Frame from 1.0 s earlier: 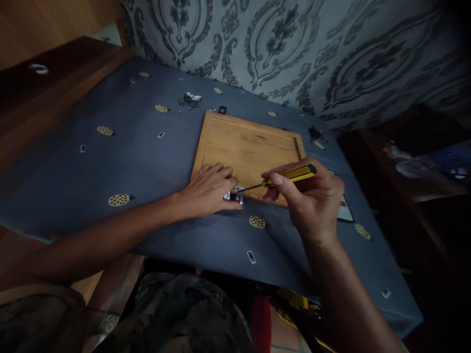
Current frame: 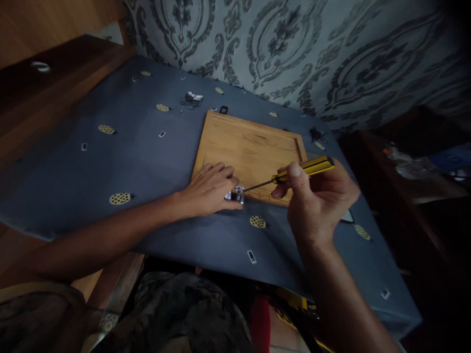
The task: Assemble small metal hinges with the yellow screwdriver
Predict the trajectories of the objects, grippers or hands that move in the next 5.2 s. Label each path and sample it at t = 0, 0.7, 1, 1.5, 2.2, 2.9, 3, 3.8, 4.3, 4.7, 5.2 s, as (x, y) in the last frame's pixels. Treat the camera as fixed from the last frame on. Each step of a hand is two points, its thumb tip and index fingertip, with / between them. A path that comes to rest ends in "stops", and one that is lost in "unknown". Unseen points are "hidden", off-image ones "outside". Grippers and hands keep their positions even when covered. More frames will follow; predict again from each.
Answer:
yellow and black screwdriver: (291, 174) (285, 174) (281, 176) (281, 174) (291, 172) (286, 177) (282, 173) (282, 172) (280, 168) (279, 168) (282, 178)
right hand: (288, 163)/(290, 175) (274, 170)/(278, 173) (271, 176)/(273, 178) (275, 174)/(272, 169) (278, 178)/(281, 177) (280, 181)/(271, 174) (274, 179)/(270, 173) (274, 179)/(274, 175) (275, 171)/(274, 172) (269, 170)/(269, 175) (272, 179)/(273, 179)

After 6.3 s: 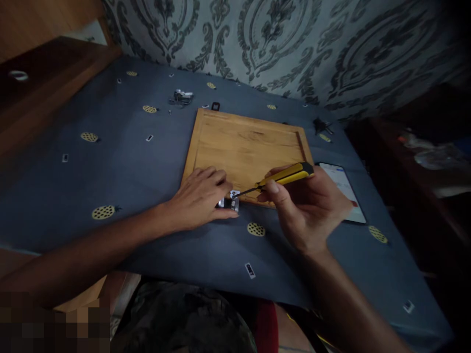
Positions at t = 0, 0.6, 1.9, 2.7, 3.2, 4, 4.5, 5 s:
yellow and black screwdriver: (278, 179) (275, 180) (286, 183) (280, 182) (278, 181) (279, 184) (311, 183) (281, 180)
right hand: (262, 181)/(269, 180) (261, 188)/(255, 186) (271, 182)/(272, 183) (263, 186)/(266, 181) (259, 184)/(259, 183) (256, 187)/(258, 186) (289, 184)/(283, 174) (267, 182)/(263, 176)

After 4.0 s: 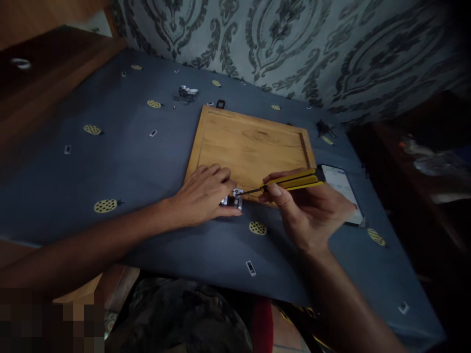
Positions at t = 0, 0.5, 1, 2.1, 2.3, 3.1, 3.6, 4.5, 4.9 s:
yellow and black screwdriver: (286, 182) (319, 182) (287, 179) (283, 182) (282, 181) (281, 181) (284, 181) stops
left hand: (238, 212)/(229, 192) (238, 211)/(232, 192) (238, 212)/(229, 193) (237, 209)/(232, 194) (235, 210)/(231, 195) (237, 209)/(230, 191) (235, 210)/(228, 194) (215, 113)/(225, 153) (241, 215)/(232, 189)
right hand: (262, 185)/(263, 185) (297, 183)/(291, 173) (273, 180)/(269, 175) (270, 187)/(264, 189) (267, 186)/(265, 191) (263, 182)/(265, 184) (270, 182)/(268, 189) (272, 179)/(264, 179) (274, 179)/(269, 185)

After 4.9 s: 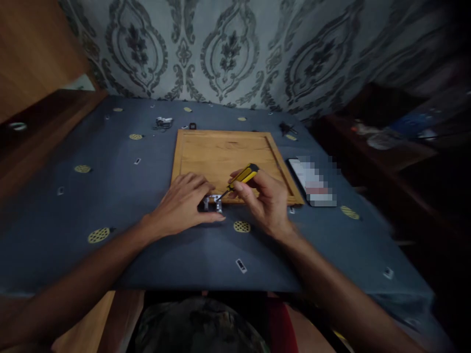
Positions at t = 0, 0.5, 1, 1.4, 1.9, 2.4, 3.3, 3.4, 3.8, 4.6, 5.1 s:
left hand: (222, 218)/(211, 197) (222, 214)/(212, 202) (219, 215)/(211, 202) (220, 215)/(211, 202) (220, 215)/(211, 202) (220, 215)/(211, 202) (219, 216)/(212, 200) (219, 216)/(212, 200) (218, 215)/(212, 202) (221, 215)/(212, 201) (198, 187)/(207, 189)
right hand: (231, 182)/(232, 188) (232, 184)/(234, 194) (230, 184)/(230, 180) (230, 183)/(234, 182) (231, 185)/(230, 183) (240, 178)/(237, 173) (231, 183)/(233, 181) (230, 183)/(233, 183) (232, 181)/(236, 183) (230, 184)/(229, 179) (235, 178)/(236, 171)

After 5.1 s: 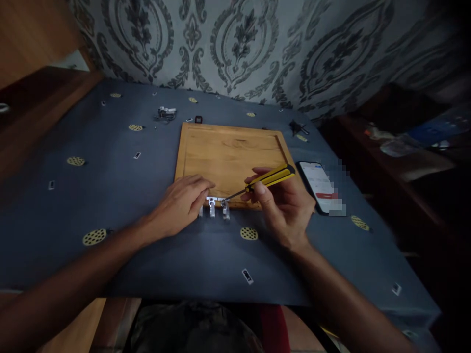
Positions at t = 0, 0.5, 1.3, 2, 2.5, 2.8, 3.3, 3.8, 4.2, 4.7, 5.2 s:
yellow and black screwdriver: (265, 180) (259, 184) (254, 186) (265, 184) (258, 185) (256, 184) (256, 184) (255, 183) (252, 182) (252, 184) (266, 177)
left hand: (206, 189)/(215, 191) (228, 226)/(217, 200) (225, 220)/(219, 200) (225, 221)/(217, 201) (224, 222)/(218, 200) (225, 221)/(217, 201) (228, 210)/(217, 201) (227, 221)/(216, 201) (227, 220)/(217, 201) (227, 224)/(216, 201) (189, 149)/(197, 170)
right hand: (253, 185)/(251, 176) (243, 190)/(244, 185) (233, 187)/(252, 192) (247, 184)/(254, 188) (239, 187)/(252, 192) (235, 185)/(255, 194) (239, 185)/(254, 193) (249, 183)/(252, 191) (242, 187)/(247, 190) (239, 187)/(250, 193) (254, 182)/(255, 179)

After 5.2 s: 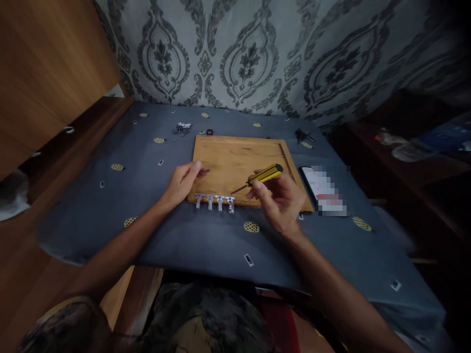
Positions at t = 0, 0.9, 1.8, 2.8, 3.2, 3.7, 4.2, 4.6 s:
yellow and black screwdriver: (260, 178) (253, 173) (246, 180) (272, 179) (265, 180) (259, 185) (257, 184) (255, 186)
left hand: (203, 158)/(208, 174) (189, 150)/(195, 166) (184, 154)/(186, 163) (238, 222)/(227, 195) (235, 218)/(224, 196) stops
right hand: (250, 181)/(253, 180) (261, 165)/(258, 167) (253, 174)/(257, 168) (284, 169)/(280, 173) (274, 174)/(270, 176) (261, 184)/(261, 180) (251, 184)/(250, 182) (245, 187)/(248, 186)

